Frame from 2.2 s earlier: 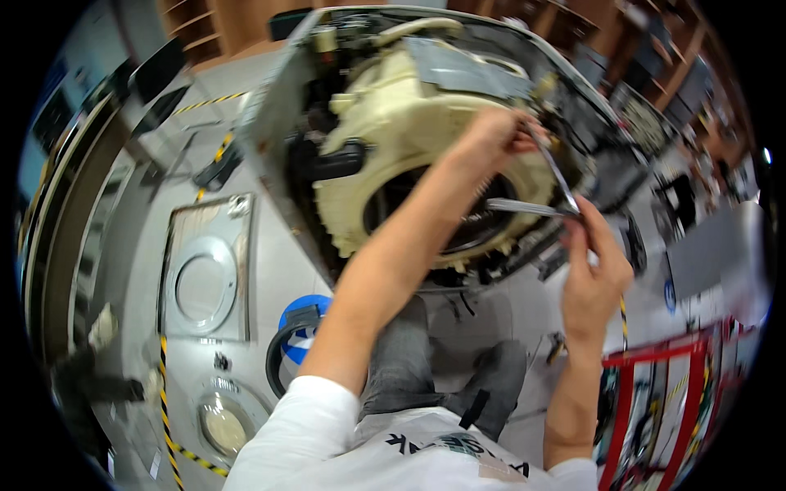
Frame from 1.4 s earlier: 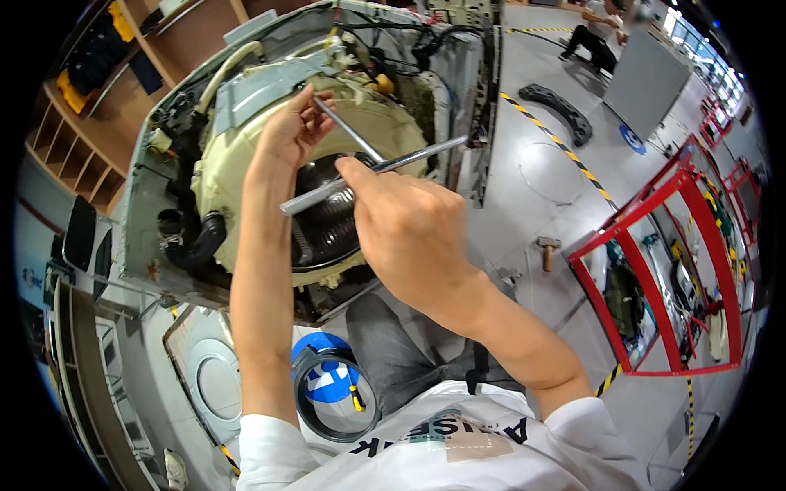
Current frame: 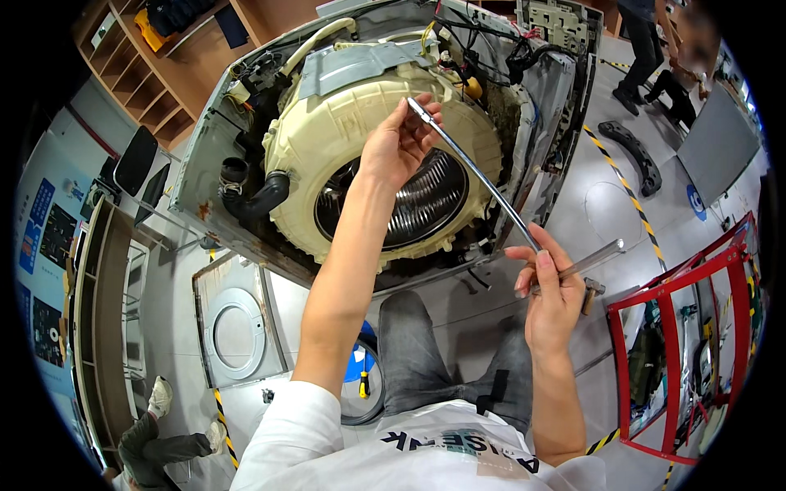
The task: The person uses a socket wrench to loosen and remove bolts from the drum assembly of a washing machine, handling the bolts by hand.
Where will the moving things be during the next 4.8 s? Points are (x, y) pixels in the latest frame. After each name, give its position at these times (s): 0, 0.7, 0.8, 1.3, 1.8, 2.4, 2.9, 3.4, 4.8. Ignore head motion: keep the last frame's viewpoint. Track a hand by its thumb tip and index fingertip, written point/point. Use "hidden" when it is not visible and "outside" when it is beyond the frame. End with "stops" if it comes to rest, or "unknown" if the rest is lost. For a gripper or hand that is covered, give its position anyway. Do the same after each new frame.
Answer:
chrome T-handle socket wrench: (489, 187) (460, 143) (457, 140) (433, 125) (431, 143) (437, 134) (454, 171) (472, 184) (386, 155)
left hand: (401, 102)/(427, 100) (405, 88)/(425, 90) (401, 84)/(422, 87) (394, 79)/(419, 87) (400, 81)/(410, 95) (398, 84)/(419, 89) (424, 113)/(436, 129) (382, 86)/(414, 94) (334, 111)/(364, 108)
right hand: (545, 254)/(534, 228) (491, 176)/(478, 155) (482, 167)/(471, 147) (450, 160)/(452, 136) (454, 220)/(479, 192) (446, 181)/(460, 183) (481, 246)/(493, 226) (524, 252)/(511, 241) (436, 219)/(448, 188)

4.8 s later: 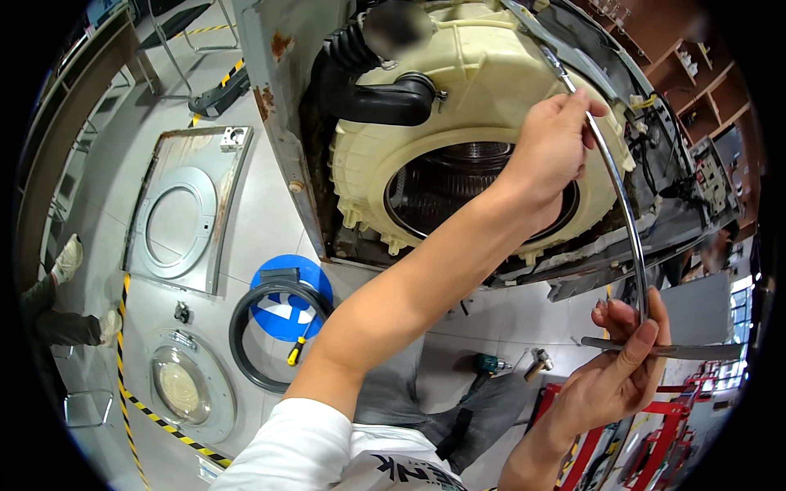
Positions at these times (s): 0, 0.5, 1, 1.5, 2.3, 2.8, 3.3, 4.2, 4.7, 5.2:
chrome T-handle socket wrench: (623, 203) (611, 140) (609, 129) (596, 118) (589, 149) (583, 150) (581, 148) (546, 142) (569, 166) (597, 149)
left hand: (574, 88)/(602, 119) (554, 52)/(588, 86) (550, 45)/(581, 79) (541, 45)/(577, 81) (554, 59)/(566, 91) (547, 57)/(557, 86) (546, 50)/(556, 85) (527, 46)/(534, 74) (538, 50)/(547, 80) (558, 51)/(566, 82)
right hand: (659, 326)/(655, 288) (661, 222)/(653, 195) (671, 205)/(644, 173) (615, 170)/(608, 141) (586, 223)/(609, 200) (612, 278)/(611, 242) (609, 265)/(624, 196) (591, 300)/(639, 262) (613, 276)/(612, 245) (580, 256)/(603, 208)

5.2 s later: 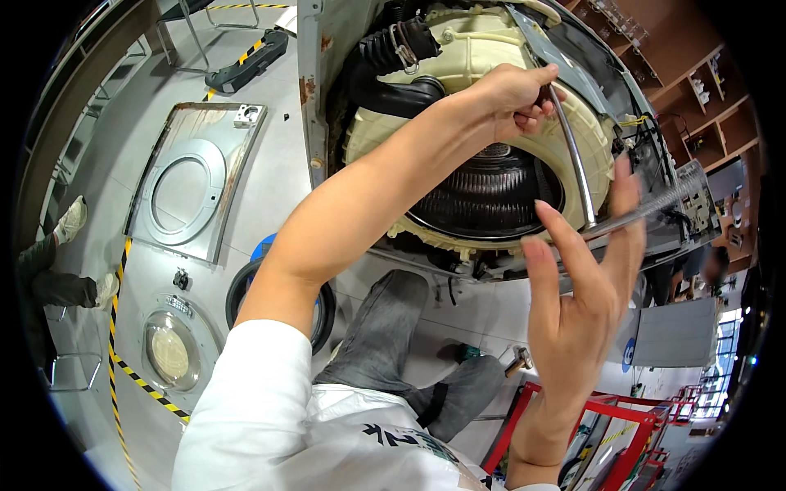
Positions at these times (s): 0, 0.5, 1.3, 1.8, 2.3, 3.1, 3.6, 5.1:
left hand: (557, 72)/(560, 99) (559, 73)/(562, 98) (560, 73)/(560, 104) (559, 72)/(562, 103) (545, 69)/(553, 100) (559, 73)/(557, 105) (569, 93)/(559, 122) (562, 86)/(564, 116)
right hand: (546, 236)/(568, 201) (526, 258)/(545, 220) (557, 246)/(579, 235) (564, 224)/(586, 188) (554, 304)/(556, 288) (610, 223)/(585, 182) (588, 268)/(579, 233) (618, 237)/(563, 212)

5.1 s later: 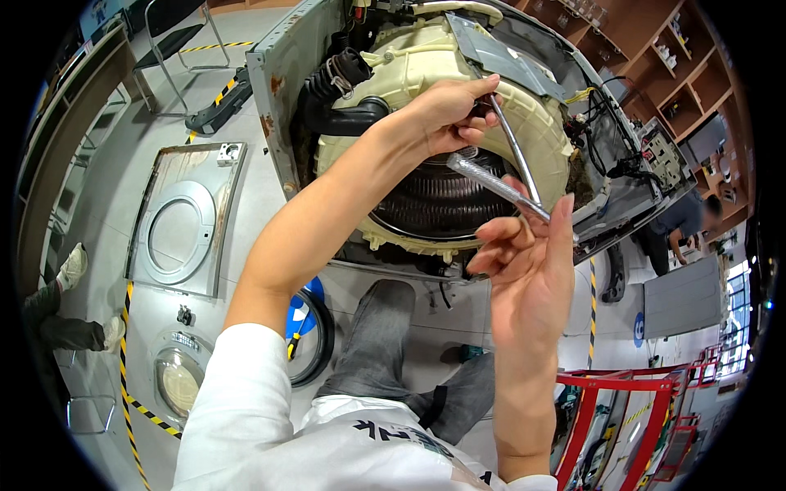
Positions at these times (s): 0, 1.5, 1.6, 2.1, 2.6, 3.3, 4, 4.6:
chrome T-handle socket wrench: (515, 147) (487, 155) (490, 155) (514, 157) (522, 155) (519, 144) (511, 127) (491, 119)
left hand: (495, 78)/(501, 105) (483, 76)/(491, 96) (483, 76)/(490, 95) (500, 93)/(513, 116) (474, 56)/(465, 51) (469, 52)/(467, 52) (471, 55)/(473, 55) (464, 54)/(466, 48)
right hand: (558, 200)/(501, 190) (532, 271)/(540, 247) (496, 274)/(513, 265) (516, 224)/(534, 192) (567, 235)/(558, 209) (556, 201)/(544, 184) (553, 180)/(544, 166) (536, 176)/(531, 157)

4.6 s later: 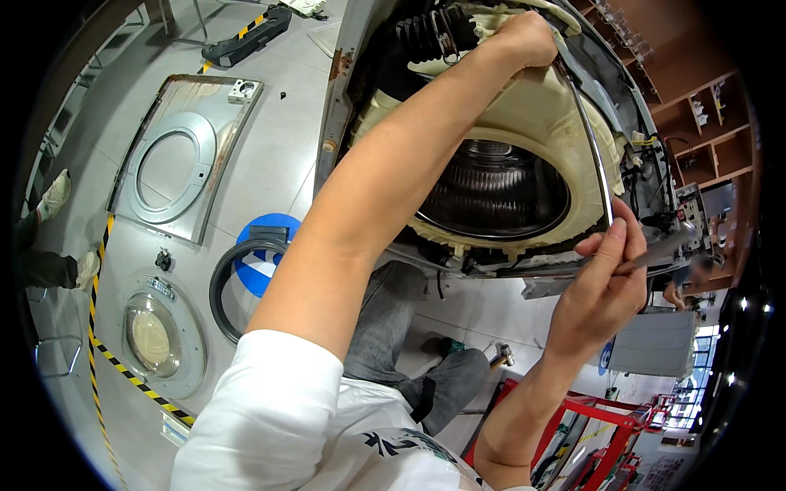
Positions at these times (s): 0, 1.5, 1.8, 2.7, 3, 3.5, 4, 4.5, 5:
chrome T-handle socket wrench: (594, 150) (599, 176) (609, 181) (608, 177) (606, 173) (602, 174) (616, 177) (612, 180) (600, 177)
left hand: (544, 57)/(546, 52) (547, 54)/(547, 55) (537, 39)/(528, 44) (604, 129)/(592, 150) (600, 123)/(592, 143) (596, 110)/(593, 139) (608, 125)/(598, 152) (599, 125)/(611, 153) (593, 122)/(597, 146)
right hand: (623, 224)/(617, 201) (594, 299)/(607, 271) (609, 289)/(631, 257) (624, 267)/(635, 239) (627, 262)/(639, 234) (615, 298)/(620, 266) (632, 266)/(639, 228) (623, 263)/(619, 275) (623, 309)/(625, 283)

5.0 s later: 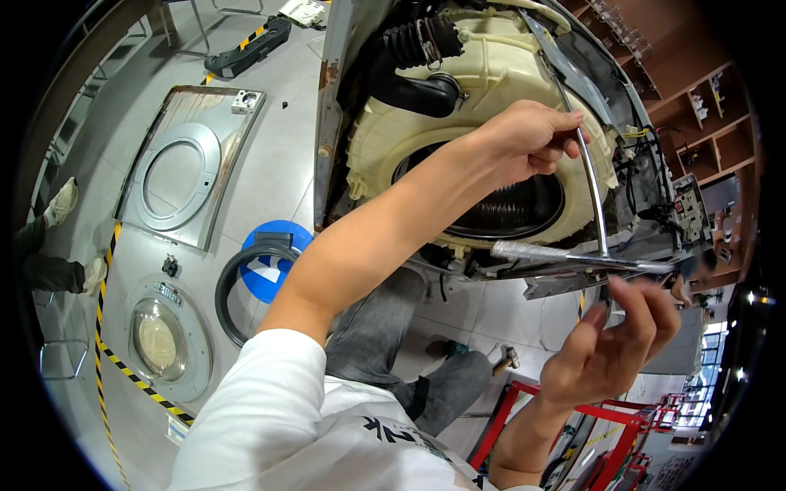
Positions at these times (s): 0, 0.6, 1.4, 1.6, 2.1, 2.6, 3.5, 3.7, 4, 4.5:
chrome T-handle socket wrench: (589, 169) (591, 167) (600, 179) (604, 184) (600, 184) (552, 271) (498, 354) (500, 346) (469, 331) (449, 313)
steel bolt: hidden hidden hidden hidden hidden (450, 236) (446, 328) (449, 310) (450, 301) (442, 285)
steel bolt: hidden hidden hidden hidden (545, 93) (471, 226) (451, 325) (453, 309) (454, 299) (446, 283)
left hand: (579, 115)/(585, 139) (582, 116)/(588, 147) (530, 54)/(528, 48) (529, 50)/(526, 44) (541, 99)/(531, 98) (457, 212)/(460, 224) (465, 312)/(455, 322) (462, 302)/(456, 315) (462, 294)/(462, 303) (450, 279)/(454, 285)
right hand: (612, 297)/(613, 269) (615, 233)/(608, 210) (627, 277)/(620, 254) (628, 277)/(621, 255) (625, 284)/(619, 261) (577, 359)/(572, 340) (503, 381)/(502, 375) (503, 371)/(506, 360) (482, 357)/(483, 347) (453, 344)/(449, 331)

